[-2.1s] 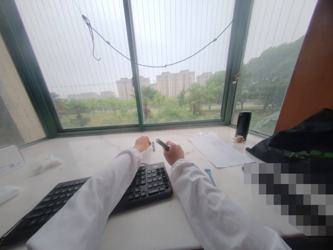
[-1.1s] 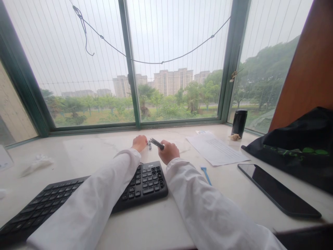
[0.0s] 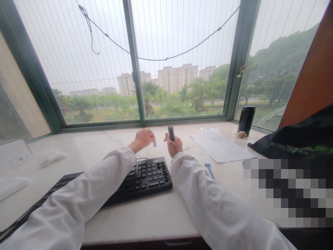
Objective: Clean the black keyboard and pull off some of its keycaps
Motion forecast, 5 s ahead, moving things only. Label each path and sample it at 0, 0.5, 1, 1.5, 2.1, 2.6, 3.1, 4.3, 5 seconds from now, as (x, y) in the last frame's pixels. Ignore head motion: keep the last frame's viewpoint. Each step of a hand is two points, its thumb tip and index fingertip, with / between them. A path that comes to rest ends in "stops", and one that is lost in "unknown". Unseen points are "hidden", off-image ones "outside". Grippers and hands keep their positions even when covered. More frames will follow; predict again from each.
dark gray keycap puller and brush tool: (172, 134) (175, 135) (168, 141) (167, 143) (165, 147) (165, 147) (165, 148) (163, 149) (162, 150)
left hand: (154, 139)/(154, 140) (161, 171)/(159, 168) (160, 174)/(161, 170) stops
right hand: (167, 134)/(165, 141) (166, 134)/(168, 141) (160, 144)/(162, 150) (157, 144)/(162, 154) (154, 146)/(158, 156) (155, 146)/(158, 156) (154, 147)/(158, 157) (152, 149)/(156, 159) (152, 149)/(156, 160)

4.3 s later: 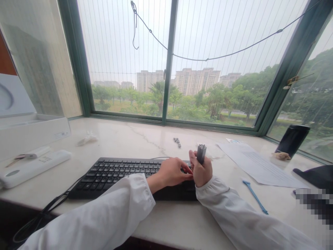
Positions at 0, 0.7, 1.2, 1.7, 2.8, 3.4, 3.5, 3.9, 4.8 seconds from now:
dark gray keycap puller and brush tool: (201, 154) (201, 155) (200, 156) (220, 146) (195, 149) stops
small black keycap: hidden hidden hidden hidden (186, 159) (184, 159) (184, 158) (183, 159) (174, 143)
left hand: (194, 177)/(190, 175) (193, 176)/(190, 175) (192, 175)/(189, 175) (195, 178)/(192, 175) (186, 158)/(183, 160) (185, 162)/(185, 157) (185, 161)/(185, 158) (183, 161)/(182, 157) (175, 145)/(173, 143)
right hand: (190, 151)/(190, 163) (189, 152)/(190, 164) (187, 155)/(191, 167) (206, 139)/(209, 152) (186, 156)/(188, 160) (185, 156)/(186, 160) (185, 156)/(186, 160) (192, 150)/(192, 157) (197, 153)/(198, 154)

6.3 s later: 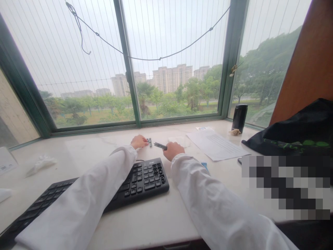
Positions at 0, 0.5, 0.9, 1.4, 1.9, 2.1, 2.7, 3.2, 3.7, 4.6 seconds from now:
dark gray keycap puller and brush tool: (161, 146) (161, 147) (161, 146) (161, 146) (161, 146) (160, 146) (160, 146) (160, 146) (161, 146) (171, 133)
left hand: (149, 145)/(147, 143) (147, 139)/(147, 139) (148, 140)/(148, 139) (148, 140)/(147, 140) (148, 141)/(148, 140) (148, 141)/(148, 141) (147, 140)/(146, 140) (149, 141)/(147, 141) (148, 143)/(147, 142) (161, 160)/(156, 153)
right hand: (164, 150)/(167, 151) (165, 150)/(167, 151) (164, 150)/(167, 151) (164, 150)/(167, 151) (164, 150)/(166, 151) (164, 150)/(167, 151) (164, 150)/(166, 151) (164, 150)/(166, 150) (164, 149)/(166, 151) (166, 134)/(166, 144)

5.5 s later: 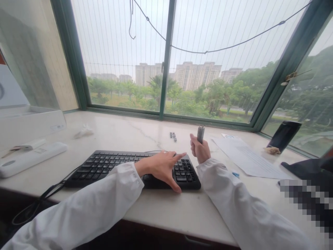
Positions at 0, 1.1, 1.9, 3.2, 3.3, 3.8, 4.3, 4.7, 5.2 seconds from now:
dark gray keycap puller and brush tool: (200, 135) (196, 140) (189, 146) (182, 145) (182, 145) (183, 143) (181, 143) (190, 138) (190, 138)
small black keycap: hidden hidden hidden hidden hidden (175, 148) (175, 148) (167, 144) (170, 137)
left hand: (180, 193)/(188, 153) (185, 174)/(183, 167) (184, 170)/(183, 166) (175, 149)/(176, 149) (175, 148)/(176, 149) (177, 151)/(176, 147) (175, 150)/(174, 149) (167, 144)/(166, 143) (170, 139)/(170, 138)
right hand: (191, 134)/(193, 144) (185, 139)/(190, 150) (179, 144)/(184, 157) (175, 147)/(177, 152) (175, 147)/(177, 152) (176, 146)/(177, 152) (177, 146)/(176, 152) (187, 141)/(184, 146) (188, 142)/(186, 146)

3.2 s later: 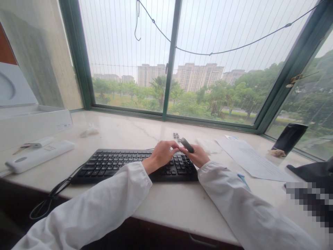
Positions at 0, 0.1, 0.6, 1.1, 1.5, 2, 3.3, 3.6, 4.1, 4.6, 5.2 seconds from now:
dark gray keycap puller and brush tool: (187, 146) (187, 146) (188, 144) (186, 144) (194, 139) (194, 139) (201, 135) (209, 135) (205, 140) (203, 142) (203, 143)
small black keycap: hidden hidden (180, 148) (180, 149) (172, 144) (174, 138) hidden (175, 139) stops
left hand: (180, 149)/(181, 149) (180, 149)/(181, 150) (182, 151)/(182, 148) (181, 150)/(179, 149) (172, 145)/(171, 144) (174, 139)/(174, 138) (187, 138)/(184, 139) (191, 161)/(186, 160) (188, 175)/(187, 169) (188, 173)/(189, 172) (189, 174)/(189, 172)
right hand: (180, 148)/(182, 153) (180, 148)/(182, 153) (181, 147)/(182, 153) (182, 147)/(181, 152) (192, 142)/(189, 147) (193, 143)/(190, 147) (198, 136)/(194, 145) (202, 133)/(199, 144) (194, 137)/(196, 149) (193, 141)/(195, 152) (192, 142)/(195, 153)

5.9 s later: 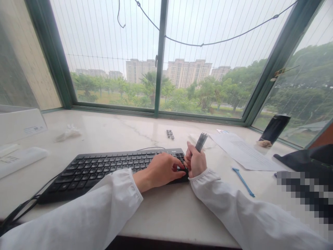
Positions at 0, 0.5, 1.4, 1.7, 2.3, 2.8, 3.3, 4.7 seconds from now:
dark gray keycap puller and brush tool: (201, 142) (196, 147) (193, 161) (193, 162) (196, 163) (201, 145) (187, 149) (187, 147)
left hand: (185, 173)/(184, 171) (185, 174)/(184, 171) (185, 174)/(176, 174) (184, 174)/(175, 174) (185, 173)/(177, 174) (184, 161)/(183, 163) (174, 150)/(174, 156) (175, 144)/(174, 143)
right hand: (187, 142)/(191, 155) (183, 145)/(186, 160) (178, 155)/(181, 169) (178, 154)/(181, 169) (180, 158)/(184, 172) (187, 141)/(192, 155) (177, 149)/(175, 149) (175, 149)/(178, 145)

